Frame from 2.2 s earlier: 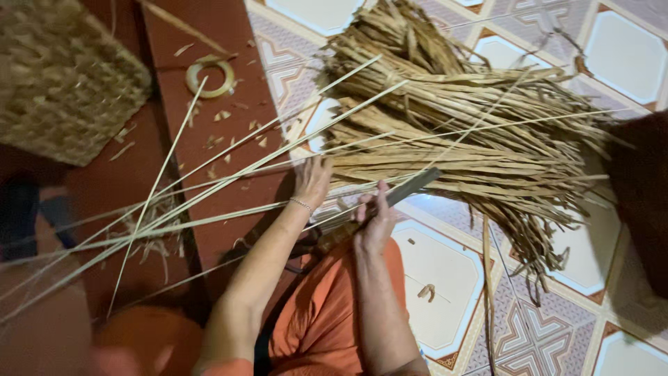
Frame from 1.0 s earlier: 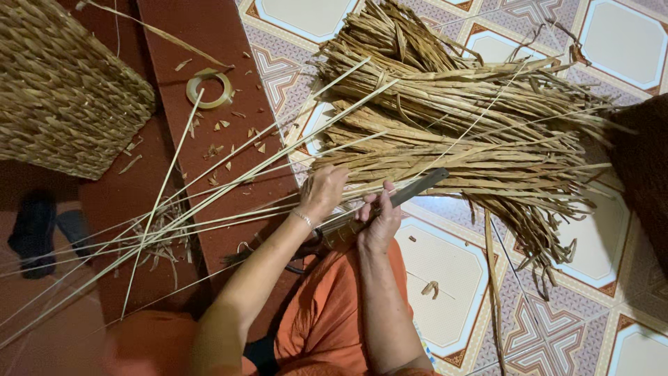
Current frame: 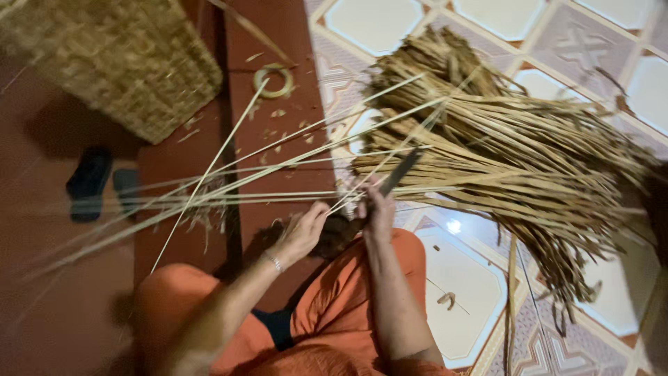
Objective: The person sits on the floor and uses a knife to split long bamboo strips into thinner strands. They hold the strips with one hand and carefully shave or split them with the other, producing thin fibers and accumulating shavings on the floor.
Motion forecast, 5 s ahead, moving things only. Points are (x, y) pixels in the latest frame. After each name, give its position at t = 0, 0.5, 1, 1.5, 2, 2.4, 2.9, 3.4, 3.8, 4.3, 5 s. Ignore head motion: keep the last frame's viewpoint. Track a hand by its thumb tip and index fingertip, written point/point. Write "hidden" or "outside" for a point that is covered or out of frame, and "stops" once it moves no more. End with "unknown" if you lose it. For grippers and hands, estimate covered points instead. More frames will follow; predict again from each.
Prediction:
broad knife with wooden handle: (384, 190) (410, 181) (398, 184) (397, 191) (410, 199) (407, 198) (379, 197) (371, 201) (320, 225) (322, 231) (321, 232)
long thin bamboo strip: (344, 201) (324, 210) (343, 203) (355, 205) (360, 208) (354, 200) stops
long thin bamboo strip: (204, 175) (204, 175) (204, 175) (208, 182) (209, 186) (226, 190) (211, 226) (209, 229) (230, 247) (218, 246) (213, 249)
left hand: (324, 215)/(325, 212) (286, 218)/(289, 219) (219, 258)/(226, 253) (220, 166)/(215, 154) (219, 144)/(224, 145) (239, 171)/(242, 173) (238, 217)/(242, 218) (240, 218)/(244, 221) (302, 217)/(302, 215) (299, 221)/(298, 220) (301, 222)/(299, 223)
right hand: (371, 188)/(369, 180) (406, 169)/(409, 152) (384, 174)/(390, 169) (384, 180)/(384, 181) (402, 184)/(401, 192) (396, 187)/(404, 174) (390, 193)/(374, 169) (382, 197)/(367, 192) (334, 214)/(307, 208) (332, 223)/(310, 223) (333, 225)/(308, 224)

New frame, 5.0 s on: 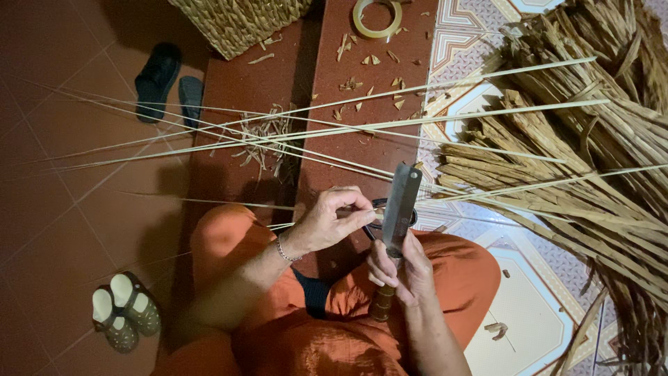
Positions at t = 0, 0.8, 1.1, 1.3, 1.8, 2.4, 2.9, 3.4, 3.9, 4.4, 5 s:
right hand: (412, 233)/(380, 221) (409, 236)/(379, 224) (410, 237)/(379, 224) (411, 238)/(380, 223) (408, 234)/(380, 224) (408, 228)/(379, 214) (404, 226)/(379, 215) stops

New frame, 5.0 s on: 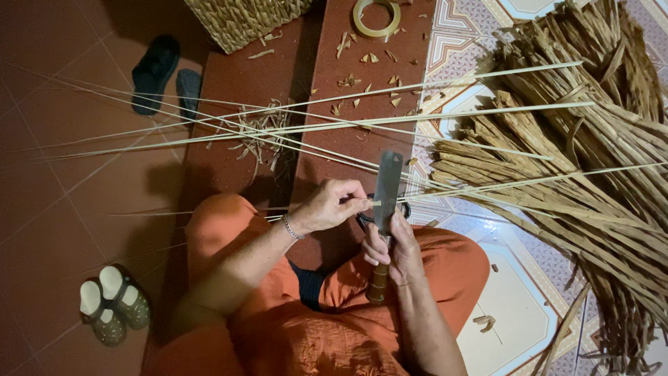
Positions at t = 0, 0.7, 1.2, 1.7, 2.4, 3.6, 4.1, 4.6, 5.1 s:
broad knife with wooden handle: (383, 222) (382, 220) (386, 214) (379, 215) (393, 211) (387, 210) (392, 323) outside (448, 339)
long thin bamboo strip: (261, 209) (262, 208) (262, 200) (261, 204) (263, 209) (258, 201) (256, 248) (237, 255) (296, 292)
left hand: (369, 204)/(361, 206) (368, 204)/(361, 207) (375, 202)/(361, 199) (373, 200)/(363, 204) (339, 196)/(338, 206) (351, 206)/(352, 199) (328, 297)/(327, 294) (305, 350)/(306, 341) (316, 311)/(313, 302)
right hand: (398, 213)/(375, 207) (397, 210)/(377, 207) (398, 203)/(377, 202) (392, 205)/(375, 207) (408, 199)/(391, 201) (401, 197)/(371, 193) (428, 330)/(368, 318) (443, 375)/(391, 345) (476, 348)/(431, 322)

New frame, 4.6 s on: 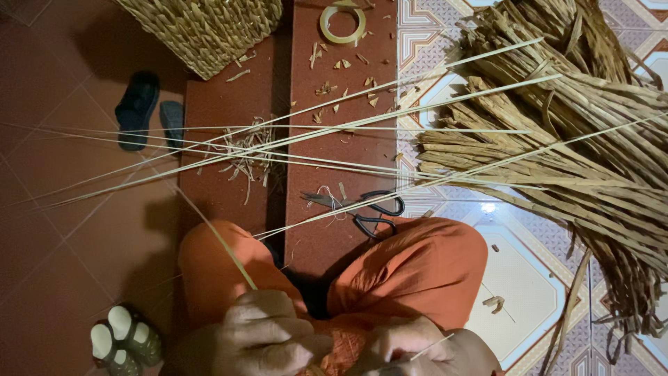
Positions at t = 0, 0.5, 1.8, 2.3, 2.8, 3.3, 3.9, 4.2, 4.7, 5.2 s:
broad knife with wooden handle: (391, 370) (453, 314) (427, 181) (398, 243) (397, 231) (388, 197) (376, 175) (378, 174) (395, 163) (354, 192)
long thin bamboo strip: (235, 261) (298, 290) (245, 237) (261, 226) (306, 217) (309, 201) (323, 188) (326, 189) (315, 183) (326, 182)
left hand: (313, 343)/(313, 334) (319, 304)/(315, 296) (338, 240)/(311, 237) (346, 231)/(320, 225) (319, 218)/(320, 214) (322, 204)/(321, 200) (316, 192)/(317, 190) (316, 190)/(316, 190) (311, 183)/(312, 183) (327, 181)/(323, 181)
right hand: (453, 349)/(399, 329) (481, 318)/(434, 300) (452, 176)/(411, 171) (418, 244)/(380, 219) (417, 224)/(381, 224) (406, 182)/(374, 181) (387, 160)/(363, 161) (391, 154)/(372, 160) (410, 146)/(384, 142) (362, 188)/(344, 182)

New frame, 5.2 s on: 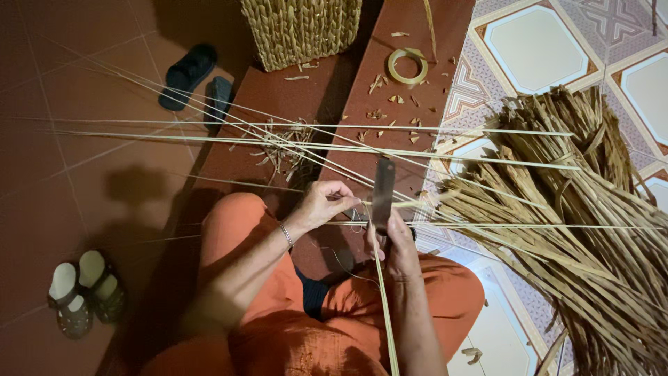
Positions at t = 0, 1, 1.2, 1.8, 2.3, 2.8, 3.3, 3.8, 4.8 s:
broad knife with wooden handle: (381, 219) (394, 206) (392, 204) (391, 200) (382, 210) (380, 221) (377, 221) (382, 220) (394, 219)
long thin bamboo strip: (357, 203) (348, 192) (345, 189) (335, 188) (351, 183) (367, 203) (371, 203) (370, 200) (374, 198)
left hand: (356, 202)/(351, 201) (342, 191)/(335, 192) (339, 188)/(328, 191) (330, 187)/(303, 191) (345, 184)/(334, 188) (366, 201)/(351, 204) (368, 203)/(356, 204) (361, 200)/(354, 203) (358, 199)/(354, 201)
right hand: (392, 218)/(373, 208) (405, 194)/(387, 189) (402, 189)/(389, 193) (400, 186)/(389, 197) (398, 194)/(381, 213) (394, 207)/(368, 209) (390, 208)/(370, 213) (400, 204)/(368, 202) (409, 206)/(375, 201)

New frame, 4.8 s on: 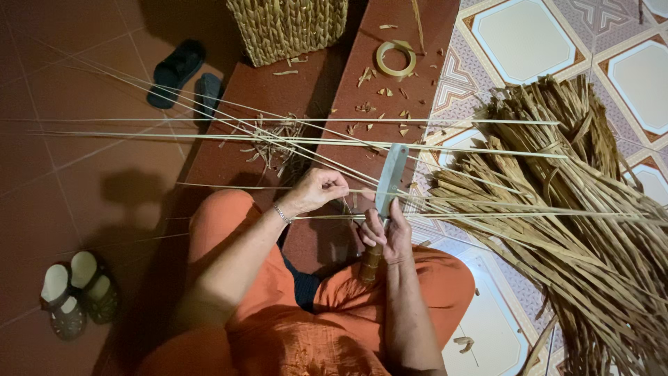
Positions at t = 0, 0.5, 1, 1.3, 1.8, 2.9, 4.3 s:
broad knife with wooden handle: (383, 211) (377, 211) (371, 211) (366, 212) (374, 213) (372, 215) (367, 216)
right hand: (398, 198)/(365, 194) (392, 199)/(361, 197) (386, 200)/(360, 206) (379, 200)/(363, 196) (393, 199)/(362, 197) (385, 200)/(357, 198) (381, 198)/(357, 209)

